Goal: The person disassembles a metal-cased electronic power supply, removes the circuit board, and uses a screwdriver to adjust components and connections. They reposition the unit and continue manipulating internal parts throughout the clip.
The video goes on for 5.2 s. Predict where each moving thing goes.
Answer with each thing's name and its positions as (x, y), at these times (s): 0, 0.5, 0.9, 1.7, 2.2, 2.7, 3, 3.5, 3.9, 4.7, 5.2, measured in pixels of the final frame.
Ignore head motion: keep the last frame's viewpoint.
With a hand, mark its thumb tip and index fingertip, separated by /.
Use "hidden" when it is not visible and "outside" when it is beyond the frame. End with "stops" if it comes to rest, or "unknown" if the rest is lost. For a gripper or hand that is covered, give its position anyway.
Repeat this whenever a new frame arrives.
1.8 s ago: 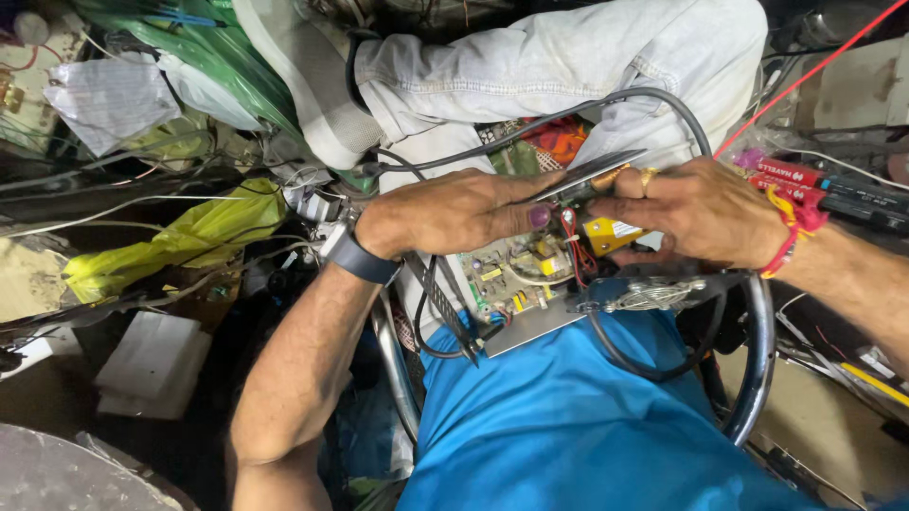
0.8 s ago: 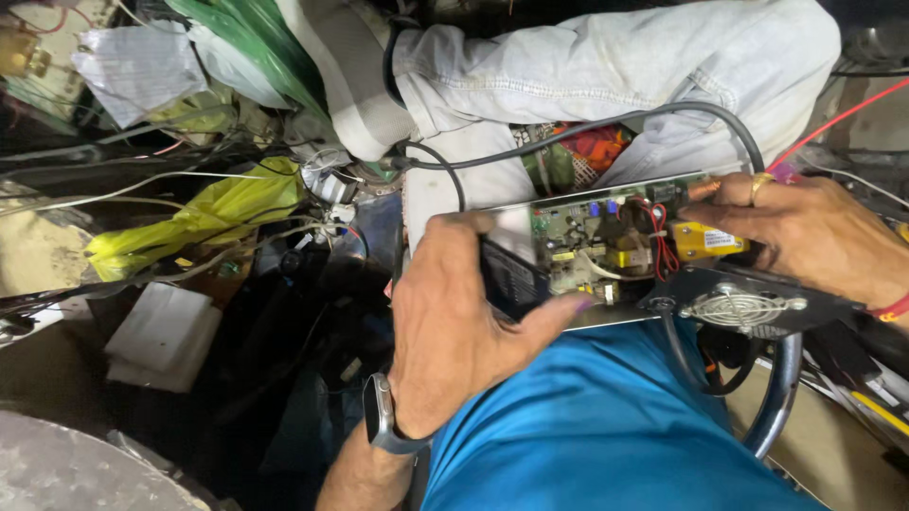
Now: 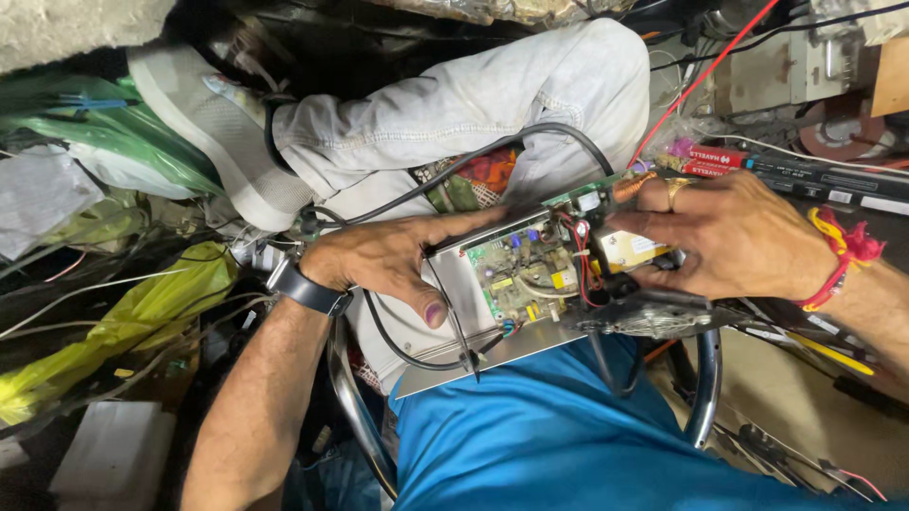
metal power supply case: (476, 305) (478, 307) (474, 306) (476, 308) (471, 315) (464, 312) (464, 310) (462, 313) (461, 315) (460, 303) (429, 309)
green circuit board with yellow block and copper coil: (568, 258) (573, 257) (580, 270) (620, 272) (635, 274) (664, 267) (668, 274) (681, 281) (683, 281) (648, 258) (558, 226)
black vented end plate: (454, 315) (438, 347) (423, 361) (433, 376) (435, 376) (442, 369) (443, 366) (444, 371) (445, 373) (439, 360) (407, 336)
left hand: (444, 334)/(504, 212) (425, 366)/(489, 231) (428, 360)/(478, 236) (423, 378)/(480, 252) (413, 379)/(475, 252) (376, 347)/(469, 252) (377, 348)/(466, 253) (380, 355)/(466, 255) (385, 354)/(465, 252) (388, 352)/(462, 249) (335, 351)/(419, 236)
right hand: (636, 277)/(610, 219) (641, 284)/(661, 156) (648, 311)/(626, 194) (686, 319)/(690, 211) (722, 320)/(724, 210) (738, 301)/(765, 205) (744, 313)/(776, 228) (731, 324)/(767, 245) (727, 328)/(764, 253) (725, 295)/(742, 191) (630, 246)/(583, 144)

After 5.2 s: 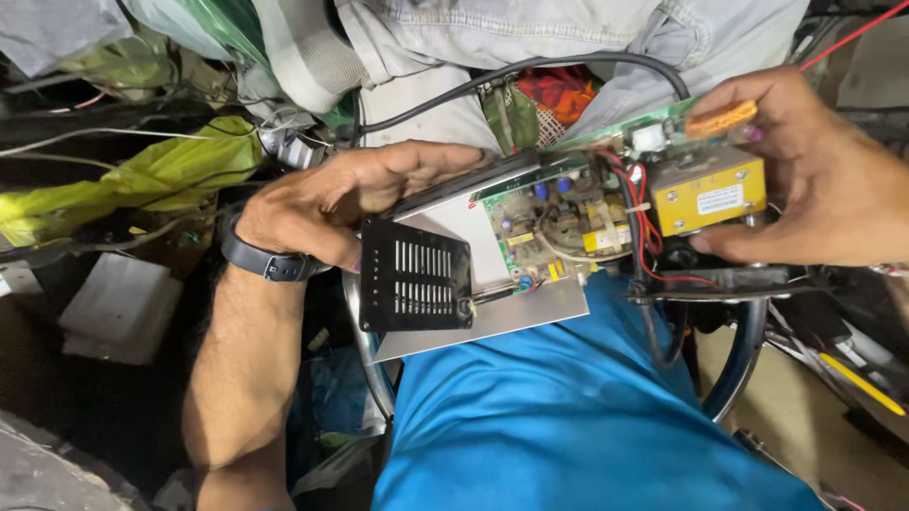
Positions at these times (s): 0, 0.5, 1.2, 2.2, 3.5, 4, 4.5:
metal power supply case: (469, 255) (457, 280) (421, 249) (476, 247) (468, 263) (535, 241) (490, 260)
green circuit board with yellow block and copper coil: (622, 199) (596, 207) (626, 195) (588, 196) (578, 212) (592, 175) (602, 187)
black vented end plate: (416, 277) (436, 272) (564, 195) (513, 183) stops
left hand: (349, 277)/(474, 166) (383, 303)/(435, 206) (516, 145)/(500, 125) (361, 255)/(357, 281) outside unknown
right hand: (697, 241)/(691, 109) (665, 239)/(643, 128) (662, 233)/(642, 132) (654, 220)/(620, 129) (642, 225)/(614, 141) (642, 204)/(608, 117) (663, 199)/(621, 111)

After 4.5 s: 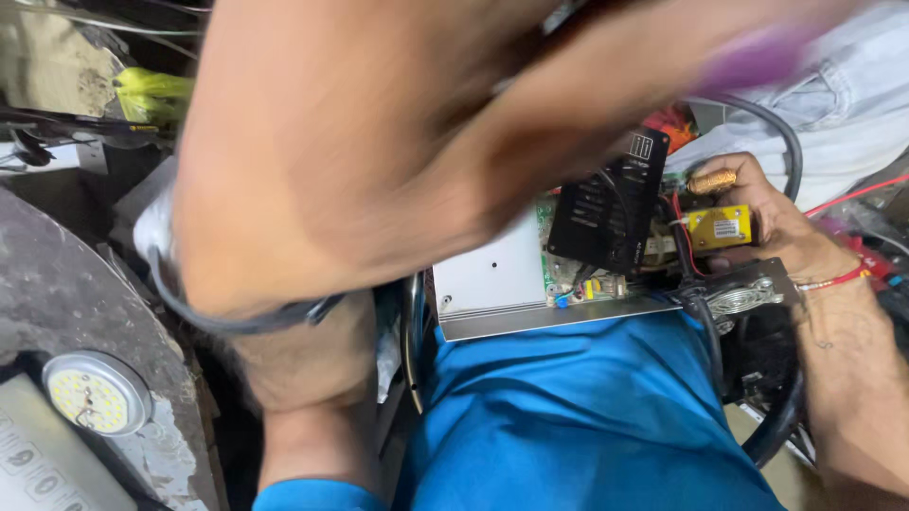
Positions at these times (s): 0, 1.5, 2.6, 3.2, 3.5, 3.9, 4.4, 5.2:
metal power supply case: (533, 270) (535, 247) (524, 269) (524, 272) (522, 276) (526, 271) (533, 259) (527, 260)
green circuit board with yellow block and copper coil: (660, 238) (655, 236) (649, 228) (621, 238) (623, 246) (620, 237) stops
right hand: (714, 267)/(702, 178) (718, 267)/(708, 170) (725, 247)/(702, 139) (676, 240)/(647, 149) (683, 252)/(650, 136) (676, 232)/(638, 128) (683, 237)/(643, 133) (681, 236)/(641, 147)

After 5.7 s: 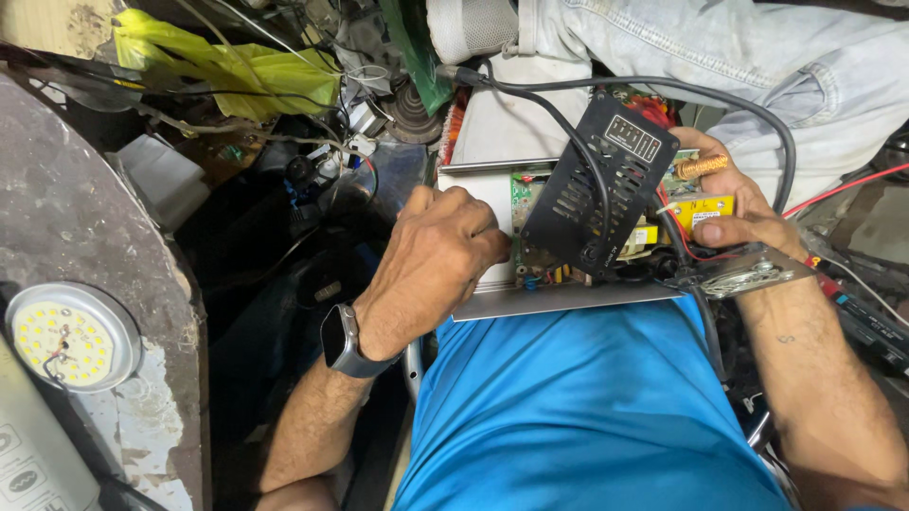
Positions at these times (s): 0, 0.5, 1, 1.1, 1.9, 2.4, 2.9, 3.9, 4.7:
metal power supply case: (540, 241) (543, 240) (544, 233) (544, 233) (533, 245) (538, 230) (545, 237) (551, 234) (636, 216)
green circuit board with yellow block and copper coil: (636, 224) (640, 221) (636, 221) (635, 221) (620, 221) (616, 220) (630, 227) (638, 224) (810, 174)
small dark screw fastener: hidden hidden hidden hidden (405, 118) (485, 120) (500, 119) (511, 121) (499, 98)
left hand: (481, 258)/(497, 254) (506, 253)/(504, 238) (505, 246)/(517, 233) (506, 245)/(518, 232) (433, 122)/(432, 117) (489, 127)/(484, 119) (507, 131)/(500, 122) (515, 136)/(508, 126) (507, 101)/(498, 84)
right hand: (698, 230)/(665, 136) (699, 230)/(666, 135) (695, 230)/(656, 137) (695, 231)/(655, 140) (688, 243)/(668, 162) (670, 229)/(659, 184) (695, 233)/(667, 206) (702, 229)/(666, 196) (852, 249)/(853, 142)

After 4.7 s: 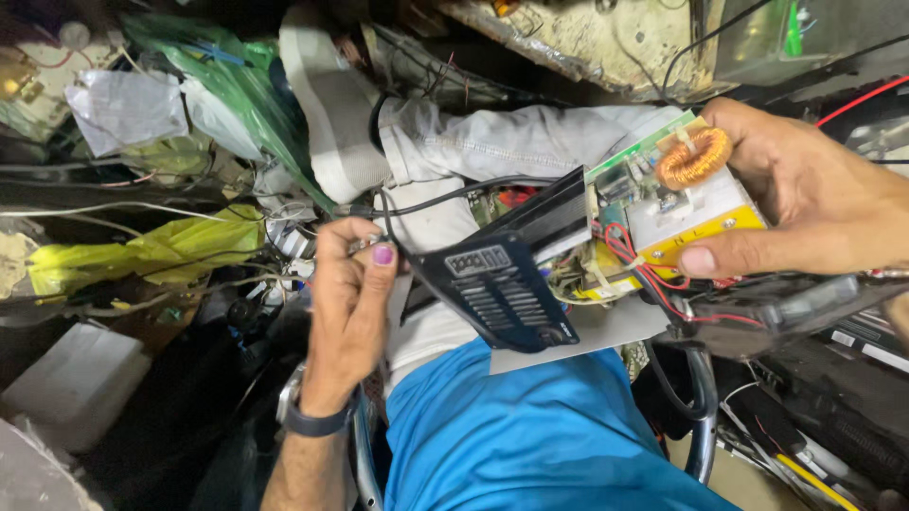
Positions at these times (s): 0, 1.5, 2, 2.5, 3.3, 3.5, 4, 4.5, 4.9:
metal power supply case: (533, 277) (542, 321) (478, 303) stops
green circuit board with yellow block and copper coil: (632, 213) (685, 461) (731, 487) (750, 507) outside outside outside outside (685, 502)
left hand: (378, 244)/(368, 230) (562, 459)/(573, 429) (546, 510)/(569, 472) outside/(581, 476) (600, 475)/(632, 460) (609, 467)/(621, 454) (605, 482)/(619, 464) (598, 445)/(615, 448) (601, 451)/(610, 435)
right hand: (684, 263)/(651, 179) outside/(732, 472) outside outside outside outside outside outside outside

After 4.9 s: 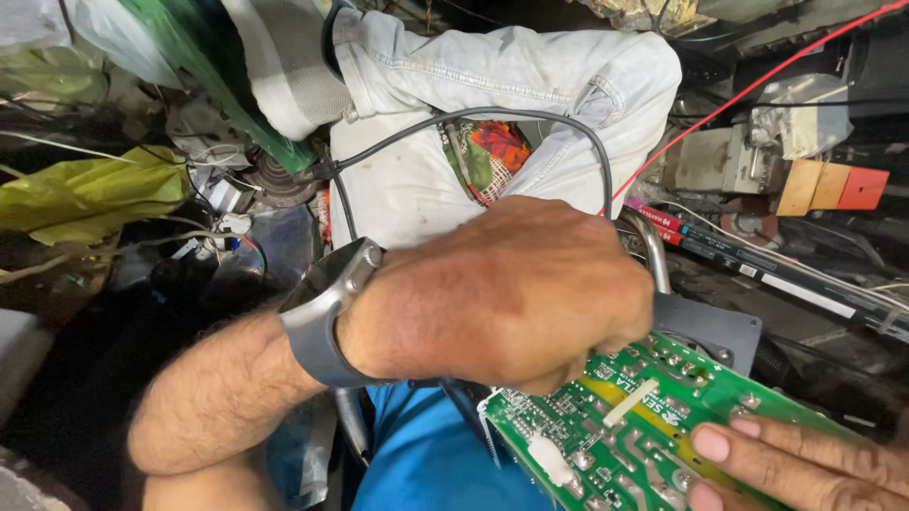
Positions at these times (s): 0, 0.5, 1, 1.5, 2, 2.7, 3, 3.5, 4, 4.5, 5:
metal power supply case: (469, 405) (469, 405) (469, 405) (469, 405) (469, 405) (469, 405) (469, 405) (469, 405) (469, 405) (470, 301) (386, 246)
green circuit board with yellow block and copper coil: (646, 426) (647, 422) (649, 418) (655, 410) (656, 403) (609, 396) (622, 393) (621, 390) (621, 384) (588, 363) (547, 124)
left hand: (576, 360)/(586, 341) (551, 352)/(579, 342) (565, 342)/(603, 328) (533, 347)/(596, 310) (551, 363)/(571, 348) (521, 338)/(570, 319) (502, 332)/(572, 286) (486, 337)/(533, 269) (481, 332)/(504, 291) (509, 301)/(490, 285) (406, 223)/(417, 148)
right hand: (737, 510)/(711, 454) (778, 501)/(730, 464) (780, 494)/(730, 457) (777, 484)/(724, 444) (785, 477)/(731, 442) (713, 454)/(664, 413) (618, 323)/(606, 297) (597, 314)/(575, 301) (586, 315)/(595, 294) (691, 331)/(645, 274) (639, 171)/outside

